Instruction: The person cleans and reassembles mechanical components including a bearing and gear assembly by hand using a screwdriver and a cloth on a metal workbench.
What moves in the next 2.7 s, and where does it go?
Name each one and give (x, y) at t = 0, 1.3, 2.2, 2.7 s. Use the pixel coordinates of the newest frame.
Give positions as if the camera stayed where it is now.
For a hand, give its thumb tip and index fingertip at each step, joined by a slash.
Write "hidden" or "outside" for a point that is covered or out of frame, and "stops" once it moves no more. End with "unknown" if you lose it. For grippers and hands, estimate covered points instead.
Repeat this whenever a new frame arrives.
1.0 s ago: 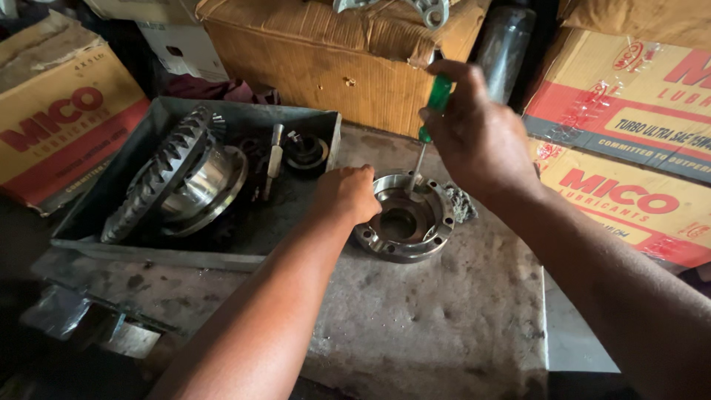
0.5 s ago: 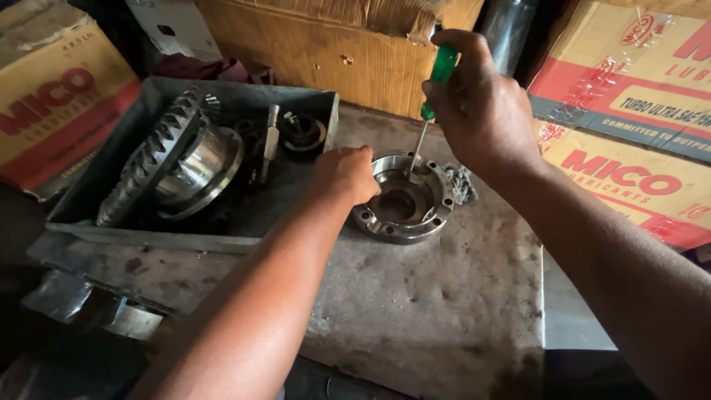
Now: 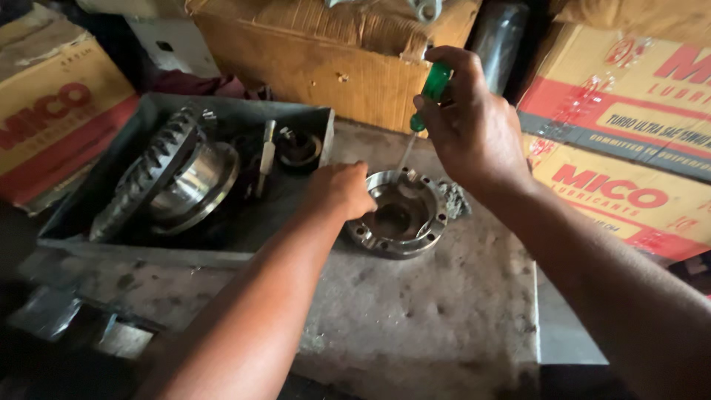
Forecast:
green-handled screwdriver: (419, 121) (401, 125) (394, 137) (398, 126)
left hand: (369, 205)/(360, 178) (369, 205)/(360, 177) (357, 185)/(359, 172) (360, 186)/(359, 176)
right hand: (422, 103)/(441, 56) (403, 112)/(419, 64) (394, 122)/(406, 70) (401, 116)/(414, 65)

